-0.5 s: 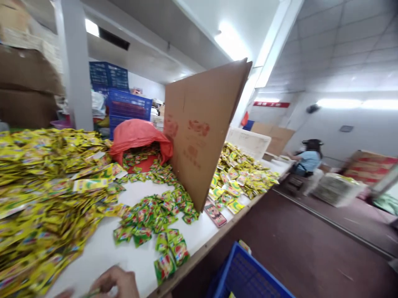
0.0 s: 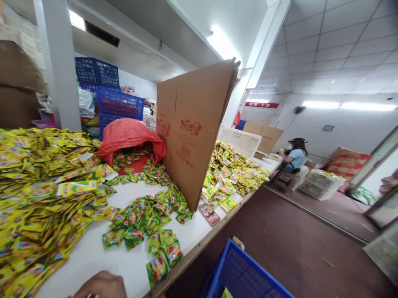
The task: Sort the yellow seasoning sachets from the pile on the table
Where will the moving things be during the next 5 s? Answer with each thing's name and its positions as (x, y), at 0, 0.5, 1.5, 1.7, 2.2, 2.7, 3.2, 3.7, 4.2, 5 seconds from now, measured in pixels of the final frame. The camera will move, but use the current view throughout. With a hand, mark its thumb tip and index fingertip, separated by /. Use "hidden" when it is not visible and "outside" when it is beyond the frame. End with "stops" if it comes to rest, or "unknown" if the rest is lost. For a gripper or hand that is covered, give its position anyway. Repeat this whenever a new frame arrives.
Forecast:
yellow-green printed pouch: hidden outside outside outside outside (138, 295) hidden hidden hidden hidden
bunch of small yellow and green sachets: hidden hidden hidden hidden hidden hidden hidden (73, 244) (151, 242) (156, 271)

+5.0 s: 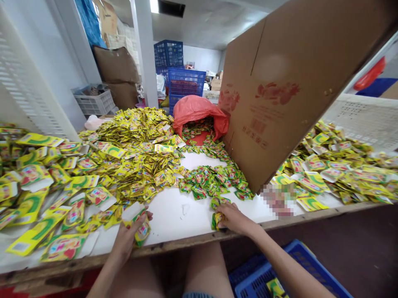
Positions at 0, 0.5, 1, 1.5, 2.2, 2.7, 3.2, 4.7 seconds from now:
yellow-green printed pouch: (139, 227) (176, 224) (172, 220) (169, 224) (169, 227) stops
bunch of small yellow and green sachets: (218, 220) (196, 221) (192, 226) (206, 192) (173, 207) (172, 209) (170, 210) hidden
left hand: (147, 215)/(148, 210) (182, 227)/(183, 215) (182, 218)/(181, 224) (181, 216)/(180, 218) (182, 220)/(182, 222) (180, 218)/(178, 209) (179, 219)/(178, 212) (166, 215)/(168, 213)
right hand: (221, 224)/(215, 216) (195, 224)/(196, 219) (198, 233)/(191, 225) (205, 191)/(204, 190) (176, 207)/(174, 207) (175, 209)/(174, 207) (171, 210)/(171, 210) (174, 215)/(171, 214)

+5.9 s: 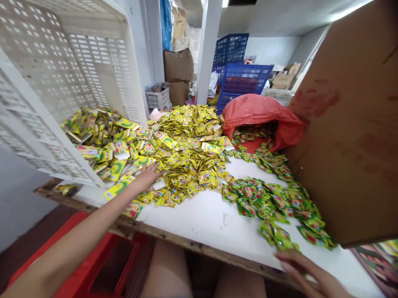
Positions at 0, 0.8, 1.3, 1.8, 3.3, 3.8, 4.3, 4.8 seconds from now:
yellow-green printed pouch: (154, 179) (183, 209) (209, 225) (219, 231) stops
bunch of small yellow and green sachets: hidden (222, 208) (294, 257) (289, 254) (220, 214) (219, 218) (217, 219) hidden
left hand: (149, 177)/(163, 173) (183, 194)/(189, 198) (215, 217)/(209, 209) (227, 225)/(223, 219) (231, 234)/(229, 224) (230, 233)/(229, 220) (227, 231)/(224, 214) (221, 229)/(216, 211)

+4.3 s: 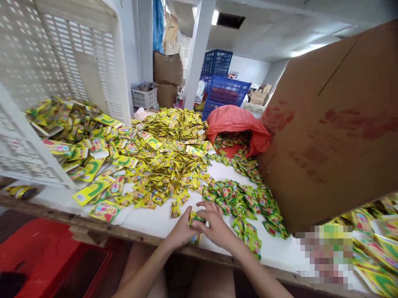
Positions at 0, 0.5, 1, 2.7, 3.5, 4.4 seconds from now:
yellow-green printed pouch: (106, 211) (106, 211) (106, 211) (111, 215) (166, 220) (179, 222)
bunch of small yellow and green sachets: hidden hidden hidden hidden (211, 230) (272, 242)
left hand: (204, 229)/(203, 214) (200, 227)/(196, 211) (200, 220)/(199, 213) (103, 214)/(120, 202) (168, 220)/(169, 210) (182, 222)/(181, 210)
right hand: (195, 221)/(195, 222) (201, 221)/(199, 219) (208, 220)/(205, 219) (221, 237)/(220, 234) (211, 234)/(209, 225) (267, 239)/(265, 238)

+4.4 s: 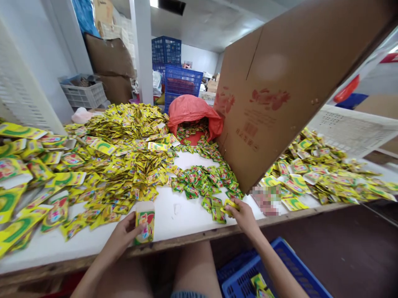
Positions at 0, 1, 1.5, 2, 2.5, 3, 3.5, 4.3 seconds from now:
yellow-green printed pouch: (145, 225) (181, 231) (164, 231) (161, 229) (157, 230) (152, 230) (153, 230) (148, 233)
bunch of small yellow and green sachets: (230, 207) (193, 207) (178, 201) (171, 200) (164, 210) (160, 211) hidden hidden
left hand: (147, 224)/(147, 212) (187, 225)/(188, 212) (171, 223)/(175, 213) (168, 218)/(173, 209) (165, 218)/(167, 215) (161, 221)/(162, 215) (156, 223)/(158, 213) (155, 216)/(159, 215)
right hand: (226, 206)/(226, 206) (189, 208)/(189, 205) (176, 196)/(180, 198) (165, 204)/(168, 207) (167, 209)/(162, 204) (160, 209)/(160, 209) (169, 218)/(168, 212) (163, 216)/(160, 216)

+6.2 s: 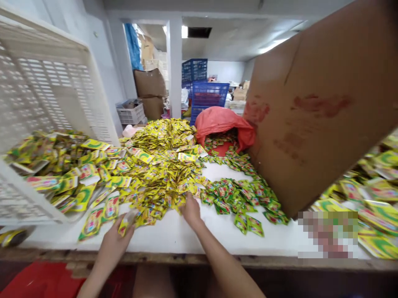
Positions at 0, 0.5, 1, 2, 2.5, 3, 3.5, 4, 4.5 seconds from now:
yellow-green printed pouch: (127, 223) (163, 223) (170, 227) (194, 241) (191, 241) (188, 248) (191, 243) (190, 247) (190, 242)
bunch of small yellow and green sachets: (183, 201) (260, 226) (260, 219) (203, 210) (200, 211) (201, 219) (201, 214) (195, 223) (194, 224)
left hand: (129, 221)/(125, 212) (171, 228)/(170, 224) (178, 232)/(175, 227) (208, 237)/(207, 234) (206, 236)/(204, 234) (202, 245)/(205, 241) (201, 232)/(204, 234) (202, 237)/(203, 235) (205, 238)/(205, 229)
right hand: (182, 206)/(184, 199) (257, 226)/(261, 230) (260, 218)/(262, 216) (206, 208)/(206, 204) (200, 210)/(202, 209) (199, 217)/(205, 222) (203, 208)/(203, 210) (199, 222)/(198, 223) (201, 219)/(199, 218)

